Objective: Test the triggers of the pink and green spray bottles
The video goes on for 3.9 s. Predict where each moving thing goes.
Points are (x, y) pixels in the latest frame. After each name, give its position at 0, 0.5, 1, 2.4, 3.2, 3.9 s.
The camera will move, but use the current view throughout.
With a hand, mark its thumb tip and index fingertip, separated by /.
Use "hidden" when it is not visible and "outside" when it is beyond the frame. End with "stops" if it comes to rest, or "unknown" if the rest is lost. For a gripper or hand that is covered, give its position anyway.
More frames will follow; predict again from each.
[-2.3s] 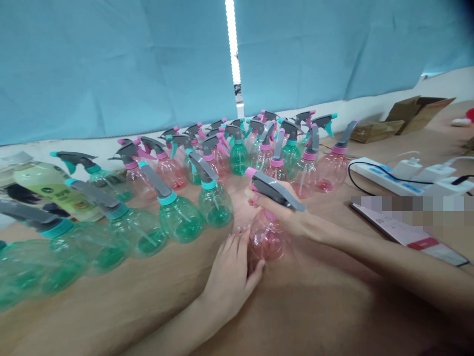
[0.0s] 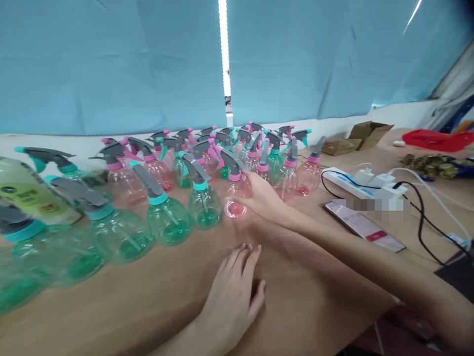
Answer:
pink spray bottle with gray head: (262, 173) (262, 173) (268, 182) (280, 211) (261, 214) (261, 208)
right hand: (233, 197)/(237, 173) (264, 182)/(273, 171) (259, 185)/(269, 179) (257, 185)/(275, 196) (248, 195)/(247, 190) (247, 186)/(255, 198)

